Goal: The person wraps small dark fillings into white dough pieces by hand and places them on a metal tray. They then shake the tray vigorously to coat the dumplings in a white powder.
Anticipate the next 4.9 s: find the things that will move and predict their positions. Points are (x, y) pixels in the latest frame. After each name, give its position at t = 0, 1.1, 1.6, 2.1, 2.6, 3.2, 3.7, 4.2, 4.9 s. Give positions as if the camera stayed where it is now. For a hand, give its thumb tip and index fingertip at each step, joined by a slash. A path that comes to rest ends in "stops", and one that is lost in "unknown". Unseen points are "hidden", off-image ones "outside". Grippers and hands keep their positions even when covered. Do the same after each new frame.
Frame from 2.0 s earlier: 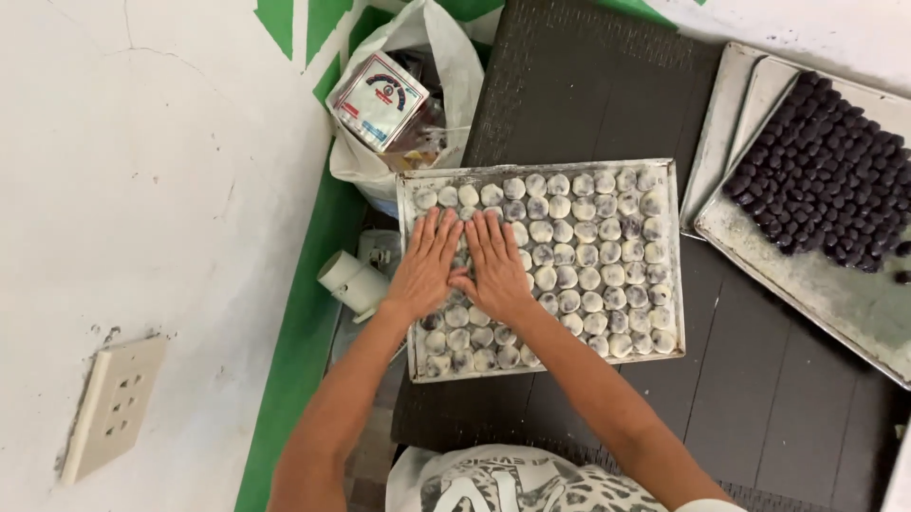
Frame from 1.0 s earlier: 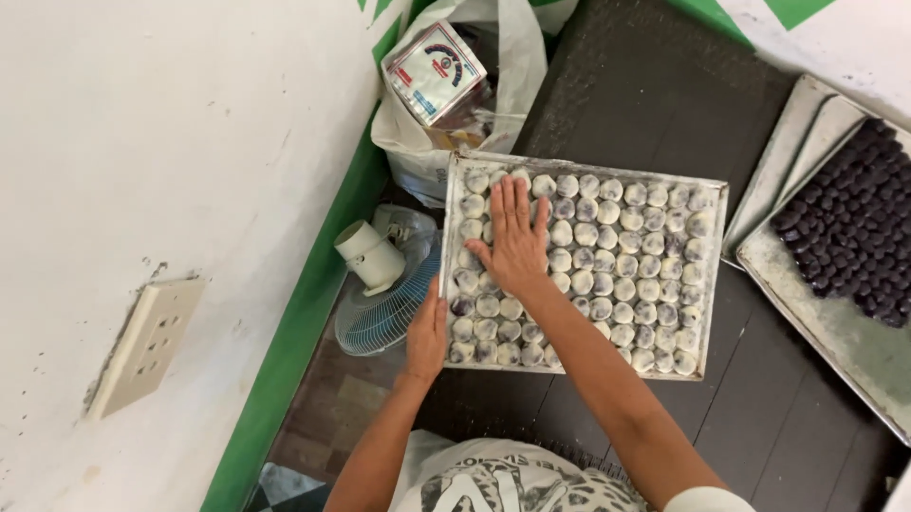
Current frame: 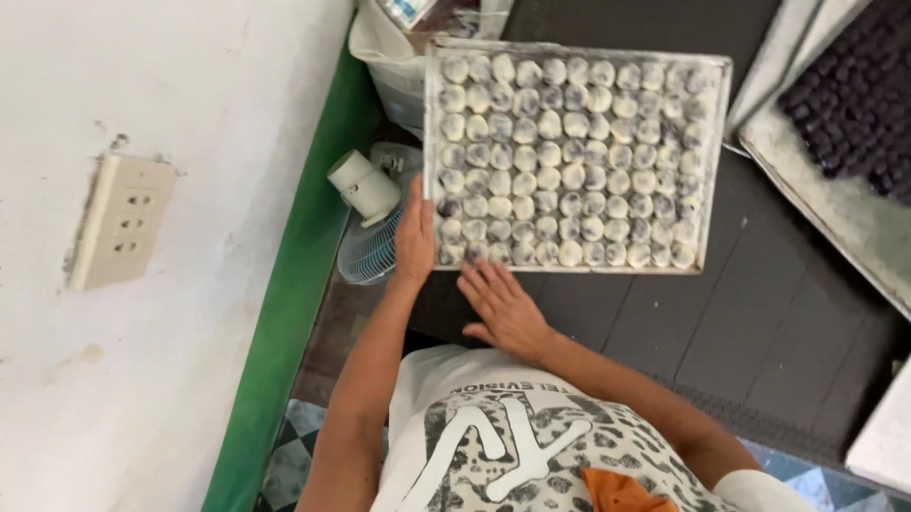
left hand: (427, 202)/(416, 175) (506, 261)/(501, 206) (504, 211)/(504, 160) (501, 167)/(503, 111) (496, 113)/(494, 58) (453, 49)/(457, 15) (418, 190)/(422, 176) (424, 213)/(417, 190) (424, 213)/(423, 193)
right hand: (460, 334)/(458, 279) (480, 267)/(505, 206) (478, 219)/(507, 159) (475, 174)/(507, 115) (476, 121)/(508, 58) (461, 94)/(483, 34) (419, 115)/(443, 46) (412, 142)/(439, 73) (418, 231)/(439, 167)

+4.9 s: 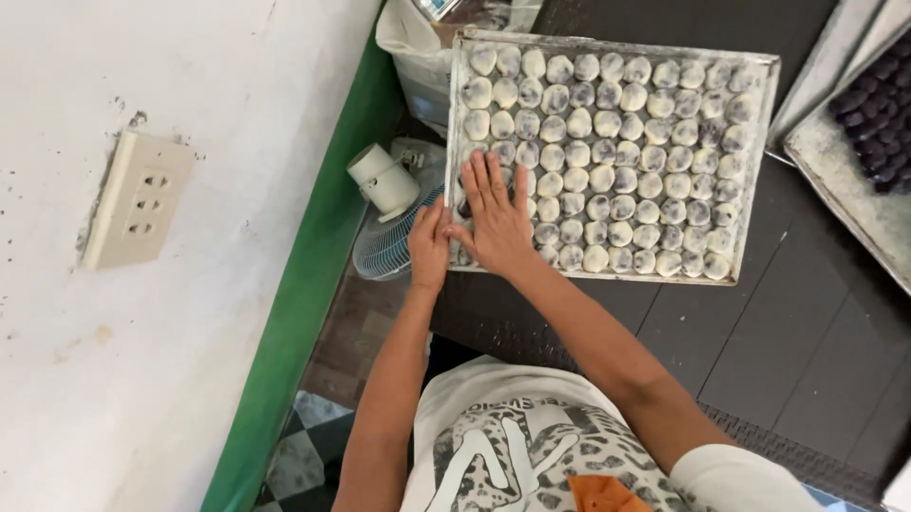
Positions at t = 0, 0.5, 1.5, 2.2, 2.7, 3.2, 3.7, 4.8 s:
right hand: (438, 234)/(464, 169) (443, 320)/(458, 247) (458, 193)/(502, 126) (462, 120)/(506, 56) (435, 116)/(466, 49) (440, 158)/(470, 89) (515, 310)/(550, 249) (517, 240)/(566, 176)

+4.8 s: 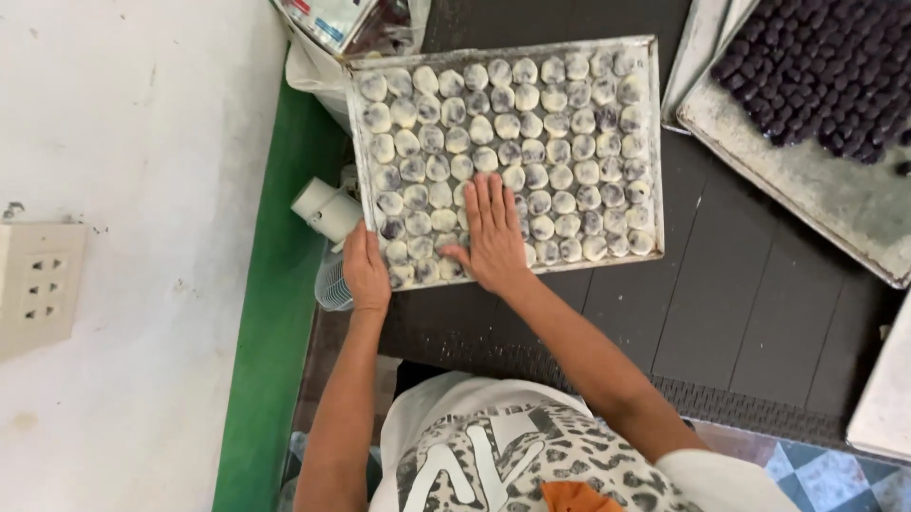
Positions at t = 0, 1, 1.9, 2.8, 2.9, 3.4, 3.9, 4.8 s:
right hand: (435, 250)/(467, 181) (413, 168)/(443, 100) (425, 126)/(457, 68) (409, 280)/(428, 211) (407, 290)/(425, 221) (500, 314)/(526, 253) (489, 277)/(520, 212) (479, 200)/(509, 132)

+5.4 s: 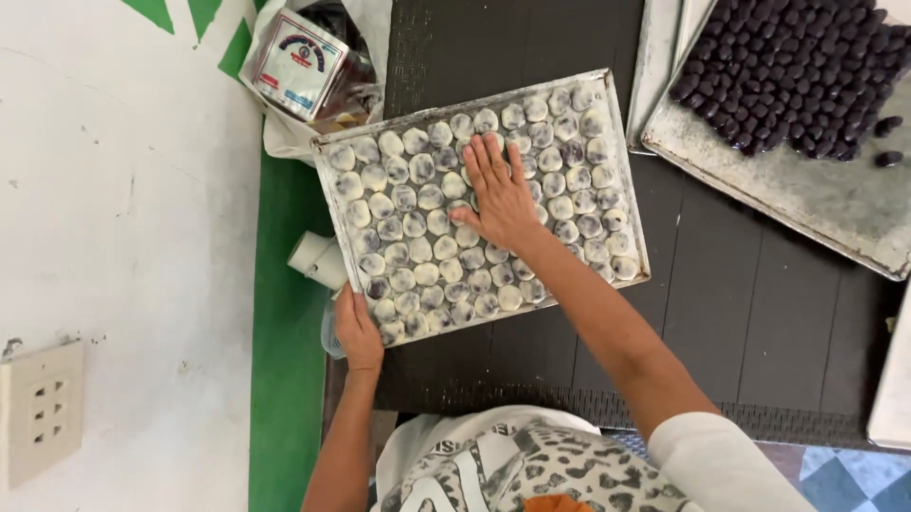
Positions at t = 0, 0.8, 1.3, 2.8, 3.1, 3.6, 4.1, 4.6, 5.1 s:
right hand: (446, 217)/(464, 147) (464, 258)/(479, 194) (539, 341)/(560, 287) (501, 251)/(525, 185) (498, 231)/(520, 166) (487, 183)/(509, 116) (465, 175)/(484, 111) (432, 188)/(446, 126) (439, 256)/(448, 191)

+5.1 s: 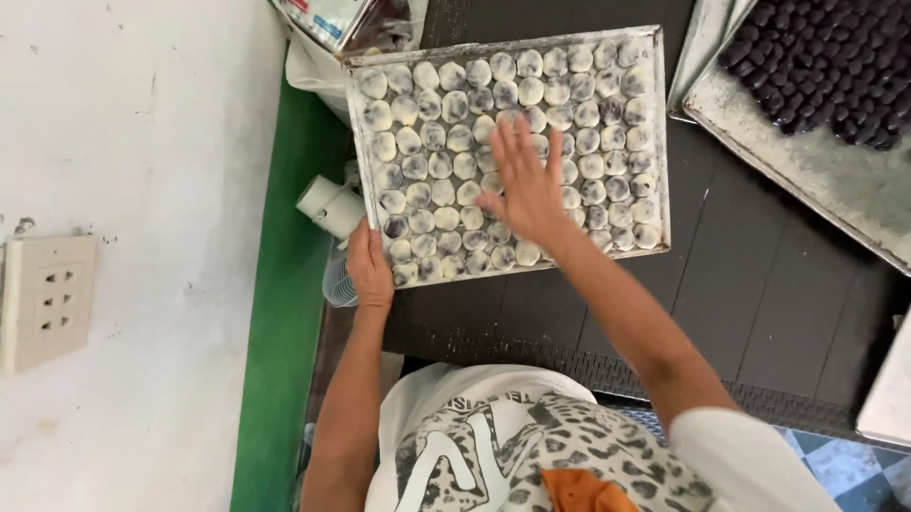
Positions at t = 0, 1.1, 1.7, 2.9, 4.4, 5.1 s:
right hand: (471, 196)/(489, 128) (537, 271)/(559, 211) (597, 278)/(635, 220) (583, 190)/(619, 129) (572, 101)/(613, 37) (533, 106)/(569, 41)

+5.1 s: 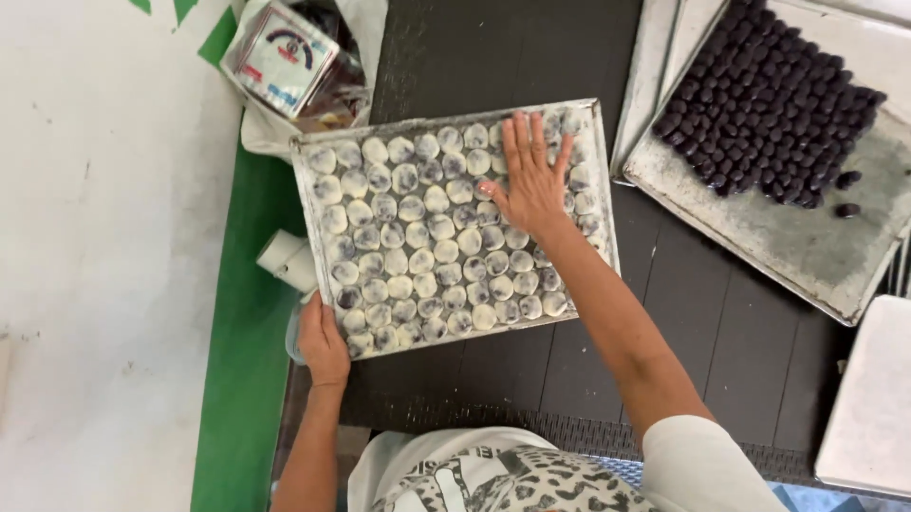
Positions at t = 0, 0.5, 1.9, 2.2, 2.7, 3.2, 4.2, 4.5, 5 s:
right hand: (476, 185)/(507, 124) (449, 196)/(471, 135) (338, 222)/(352, 158) (300, 235)/(313, 167) (286, 288)/(297, 222) (296, 340)/(315, 272) (434, 305)/(473, 237) (472, 286)/(504, 228) (540, 283)/(579, 229)

